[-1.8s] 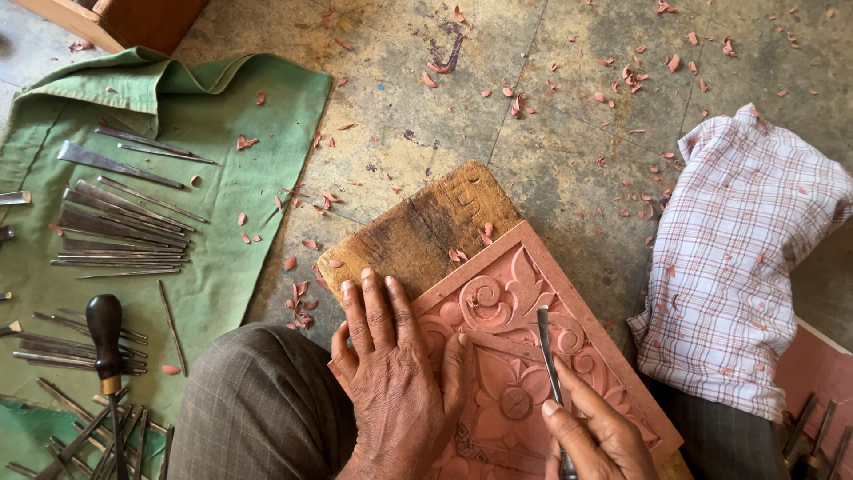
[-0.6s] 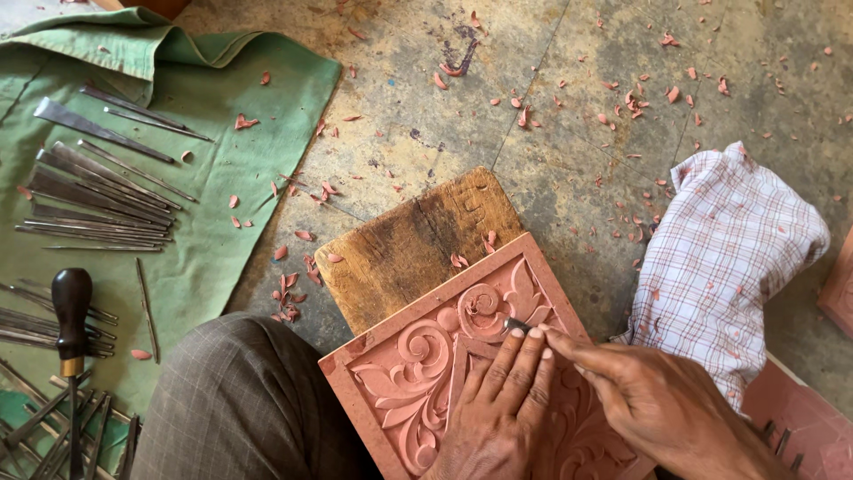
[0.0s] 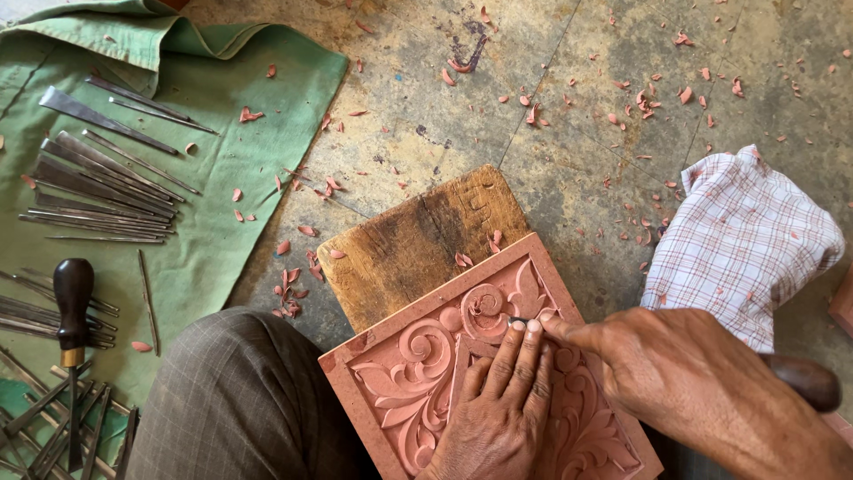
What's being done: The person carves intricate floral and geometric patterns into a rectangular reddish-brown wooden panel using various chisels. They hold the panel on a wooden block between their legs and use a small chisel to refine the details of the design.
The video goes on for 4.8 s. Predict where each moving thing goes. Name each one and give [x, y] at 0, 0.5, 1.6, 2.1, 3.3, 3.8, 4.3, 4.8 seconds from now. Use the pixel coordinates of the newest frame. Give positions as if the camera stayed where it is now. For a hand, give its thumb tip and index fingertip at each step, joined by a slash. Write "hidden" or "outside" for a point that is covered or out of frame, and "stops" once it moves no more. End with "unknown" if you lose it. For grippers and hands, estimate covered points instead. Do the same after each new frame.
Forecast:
small carving chisel with dark wooden handle: [673, 355] [675, 348] [669, 323] [664, 329] [660, 320] [662, 327] [660, 337] [667, 337]
left hand: [536, 404]/[544, 349] [542, 404]/[542, 346] [543, 404]/[539, 351] [542, 405]/[537, 354] [540, 401]/[535, 361] [542, 404]/[538, 364] [542, 397]/[534, 370] [543, 400]/[539, 372]
right hand: [633, 371]/[559, 318] [629, 365]/[551, 315] [624, 332]/[552, 324] [630, 337]/[556, 318] [625, 336]/[541, 316] [633, 343]/[557, 321] [617, 346]/[544, 321] [632, 351]/[560, 330]

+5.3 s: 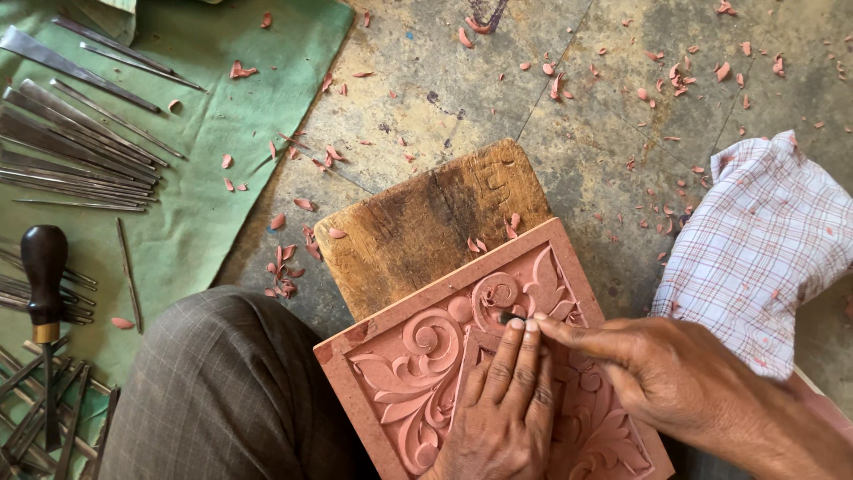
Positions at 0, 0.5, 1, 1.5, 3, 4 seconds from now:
carved reddish-brown panel: [494, 376] [497, 375] [502, 376] [506, 392] stops
small carving chisel with dark wooden handle: [653, 363] [675, 358] [622, 382] [580, 441] [535, 451] [520, 459]
left hand: [542, 399]/[543, 352] [543, 400]/[548, 358] [544, 396]/[539, 381] [521, 368]/[366, 269] [488, 338]/[376, 263] [482, 337]/[376, 263]
right hand: [617, 367]/[551, 324] [624, 353]/[551, 328] [583, 380]/[542, 321] [567, 424]/[533, 368] [514, 413]/[496, 353] [502, 410]/[494, 347]

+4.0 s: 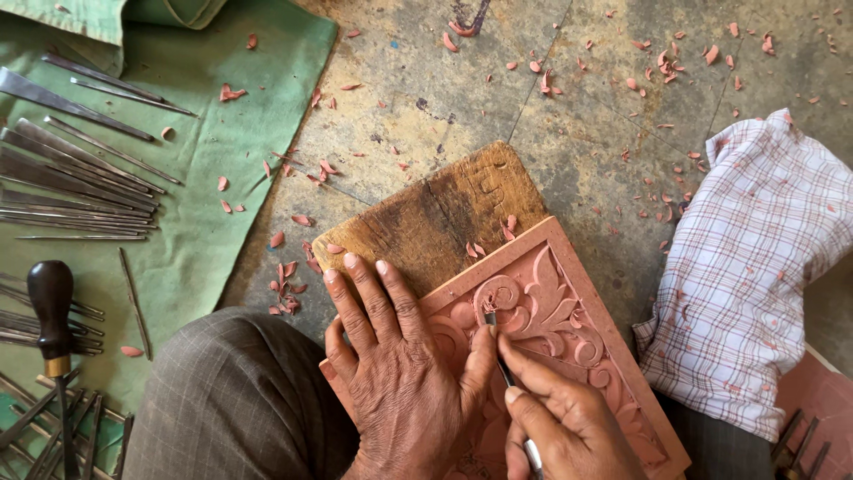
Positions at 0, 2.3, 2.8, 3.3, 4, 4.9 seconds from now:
carved reddish-brown panel: [507, 376] [492, 353] [482, 331] [514, 367] [512, 386] [559, 304]
worn wooden support block: [432, 220] [443, 220] [394, 196] [414, 241] [385, 288] [385, 334]
small carving chisel with dark wooden handle: [530, 447] [599, 443] [634, 425] [675, 447] [624, 448] [759, 374]
left hand: [484, 327]/[378, 263] [393, 261]/[354, 208] [369, 269]/[329, 224] [387, 291]/[339, 242] [444, 226]/[451, 170] [356, 273]/[360, 252]
right hand: [509, 400]/[497, 342] [558, 464]/[571, 420] [584, 459]/[592, 413] [614, 463]/[629, 432] [615, 451]/[630, 433] [713, 370]/[730, 379]

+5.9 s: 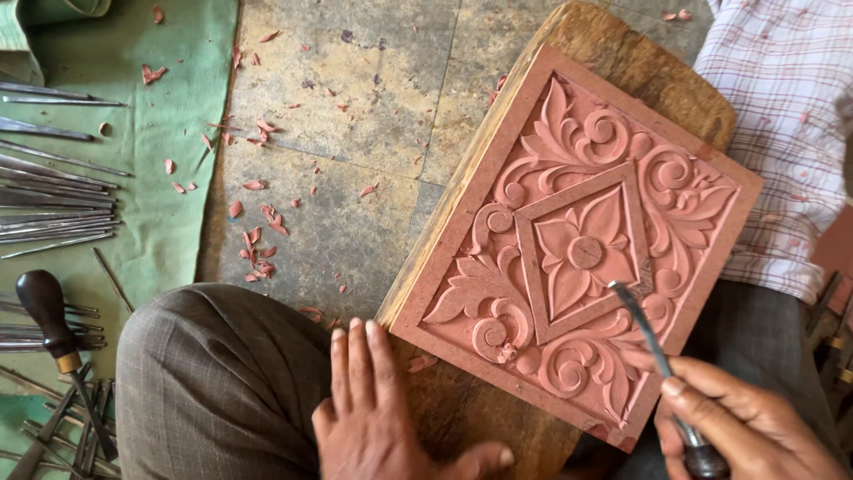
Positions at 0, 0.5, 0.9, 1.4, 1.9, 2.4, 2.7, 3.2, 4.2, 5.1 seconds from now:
carved reddish-brown panel: [584, 252] [597, 257] [605, 264] [593, 264] stops
worn wooden support block: [480, 420] [508, 430] [521, 434] [522, 437] [525, 441] [522, 442] [502, 424] [525, 448] [529, 444] [531, 441]
small carving chisel with dark wooden handle: [677, 407] [632, 418] [609, 431] [626, 459] [643, 458] [583, 466] [544, 463] [625, 472] [641, 449] [667, 469]
left hand: [485, 448]/[359, 322] [539, 366]/[388, 233] [507, 388]/[363, 297] [539, 396]/[392, 304] [533, 393]/[389, 306] [518, 377]/[393, 303] [490, 360]/[396, 301] [540, 401]/[394, 306] [527, 383]/[395, 302] [518, 386]/[396, 303]
right hand: [675, 397]/[646, 377] [643, 425]/[621, 383] [619, 450]/[589, 389] [603, 440]/[563, 398] [595, 419]/[548, 387] [560, 436]/[532, 390] [538, 430]/[515, 374] [594, 437]/[554, 387] [596, 413]/[550, 379] [630, 416]/[599, 350]

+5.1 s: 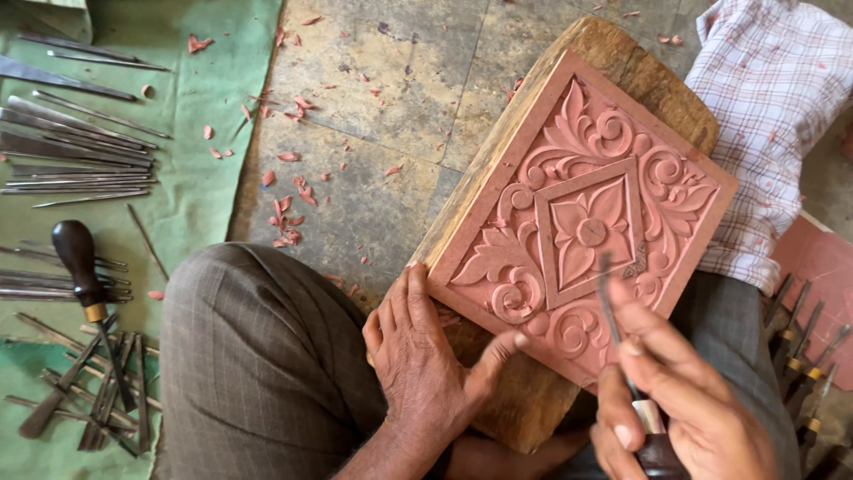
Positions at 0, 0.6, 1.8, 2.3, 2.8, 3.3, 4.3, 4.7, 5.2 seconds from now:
carved reddish-brown panel: [592, 233] [587, 231] [582, 229] [581, 230] [589, 229] [615, 230] [595, 208] stops
worn wooden support block: [517, 400] [518, 392] [512, 393] [507, 394] [492, 387] [556, 413] [574, 386] [577, 387] [555, 376]
small carving chisel with dark wooden handle: [642, 404] [628, 390] [618, 416] [582, 418] [536, 418] [639, 422] [671, 401] [672, 396] [587, 423]
left hand: [519, 340]/[410, 267] [528, 340]/[409, 263] [504, 317]/[408, 257] [526, 344]/[409, 248] [507, 327]/[414, 249] [529, 363]/[435, 283] [574, 347]/[448, 266] [571, 345]/[449, 267] [537, 329]/[452, 268]
right hand: [614, 363]/[586, 311] [586, 362]/[543, 342] [602, 373]/[581, 310] [554, 381]/[529, 349] [521, 373]/[507, 336] [641, 380]/[623, 340] [636, 375]/[583, 355] [636, 372]/[583, 348] [572, 383]/[546, 346]

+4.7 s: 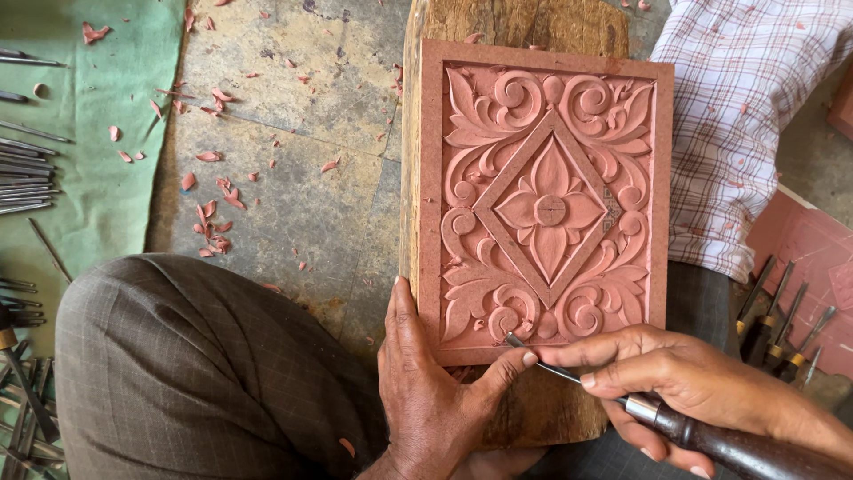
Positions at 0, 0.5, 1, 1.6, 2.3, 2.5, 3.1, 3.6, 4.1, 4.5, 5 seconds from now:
worn wooden support block: [533, 409] [511, 396] [530, 409] [531, 405] [528, 397] [513, 392] [526, 406] [524, 399] [500, 401] [522, 400] [525, 404]
small carving chisel with dark wooden handle: [642, 409] [553, 440] [628, 457] [639, 413] [622, 424] [572, 438] [605, 441] [618, 422] [541, 438] [607, 449] [610, 440]
left hand: [528, 361]/[396, 281] [493, 345]/[399, 282] [506, 363]/[396, 282] [527, 359]/[398, 280] [517, 352]/[399, 278] [502, 347]/[398, 278] [505, 358]/[396, 280] [522, 351]/[395, 275] [491, 342]/[399, 276] [497, 343]/[396, 278] [524, 360]/[396, 278]
right hand: [603, 385]/[551, 356] [535, 398]/[512, 355] [605, 402]/[582, 336] [594, 380]/[552, 356] [575, 385]/[537, 357] [540, 392]/[516, 355] [582, 387]/[572, 325] [569, 378]/[540, 348] [523, 392]/[508, 349] [587, 399]/[574, 340] [571, 398]/[536, 363]

